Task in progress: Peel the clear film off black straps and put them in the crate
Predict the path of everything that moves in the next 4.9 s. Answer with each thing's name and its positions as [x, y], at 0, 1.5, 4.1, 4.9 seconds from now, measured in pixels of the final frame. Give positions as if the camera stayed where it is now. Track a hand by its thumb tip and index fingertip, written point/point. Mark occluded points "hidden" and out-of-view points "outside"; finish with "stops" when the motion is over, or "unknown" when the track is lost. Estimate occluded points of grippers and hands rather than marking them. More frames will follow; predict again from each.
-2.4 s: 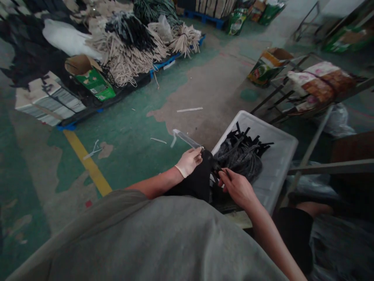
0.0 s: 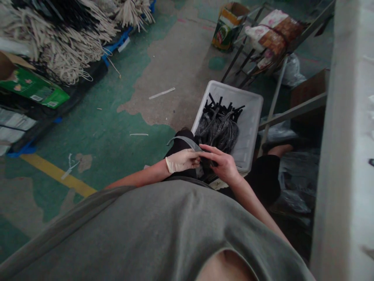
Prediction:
black strap: [198, 151] [251, 168] hidden hidden
clear film sleeve: [187, 141] [240, 176] hidden hidden
black strap: hidden hidden [370, 171] [276, 183]
left hand: [202, 151]/[200, 154] [244, 180]/[236, 182] [210, 142]/[210, 148] [260, 174]/[254, 176]
right hand: [209, 161]/[199, 154] [273, 163]/[259, 158] outside [269, 187]/[253, 189]

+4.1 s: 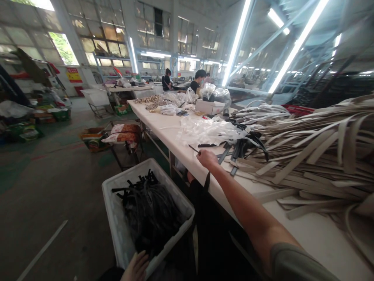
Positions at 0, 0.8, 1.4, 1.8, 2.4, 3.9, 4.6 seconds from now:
black strap: [205, 166] [191, 236] outside [157, 272] [153, 277] [143, 264] [153, 255]
clear film sleeve: hidden [165, 239] [156, 279] [132, 262] [137, 260] [94, 280] [122, 255]
left hand: [136, 252]/[145, 253] [170, 261]/[176, 260] outside [135, 254]/[135, 259] [146, 255]/[147, 257] [121, 264]/[123, 271] [145, 250]/[148, 250]
right hand: [198, 155]/[199, 156] [190, 252]/[191, 265] [146, 260]/[153, 260] [157, 269]/outside outside [155, 264]/[164, 266] [156, 258]/[163, 258]

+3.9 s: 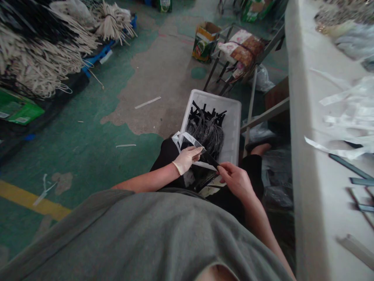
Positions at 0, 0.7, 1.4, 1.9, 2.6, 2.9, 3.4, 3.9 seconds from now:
black strap: [211, 159] [217, 162] [219, 161] [220, 164] [216, 163] [218, 196] [221, 208] [248, 184]
clear film sleeve: [187, 138] [201, 143] [203, 148] [199, 145] [211, 158] [215, 189] [221, 208] [245, 192]
left hand: [203, 147]/[198, 150] [217, 155]/[213, 157] [219, 156]/[215, 157] [215, 152]/[210, 154] [219, 170]/[221, 170] [199, 140]/[207, 144] [227, 165]/[228, 165] [238, 180]/[240, 175]
right hand: [218, 167]/[218, 173] [220, 165]/[220, 170] [223, 166]/[223, 172] [228, 173]/[227, 180] [220, 173]/[213, 169] [249, 209]/[240, 211] [273, 165]/[255, 162] [265, 164]/[247, 158]

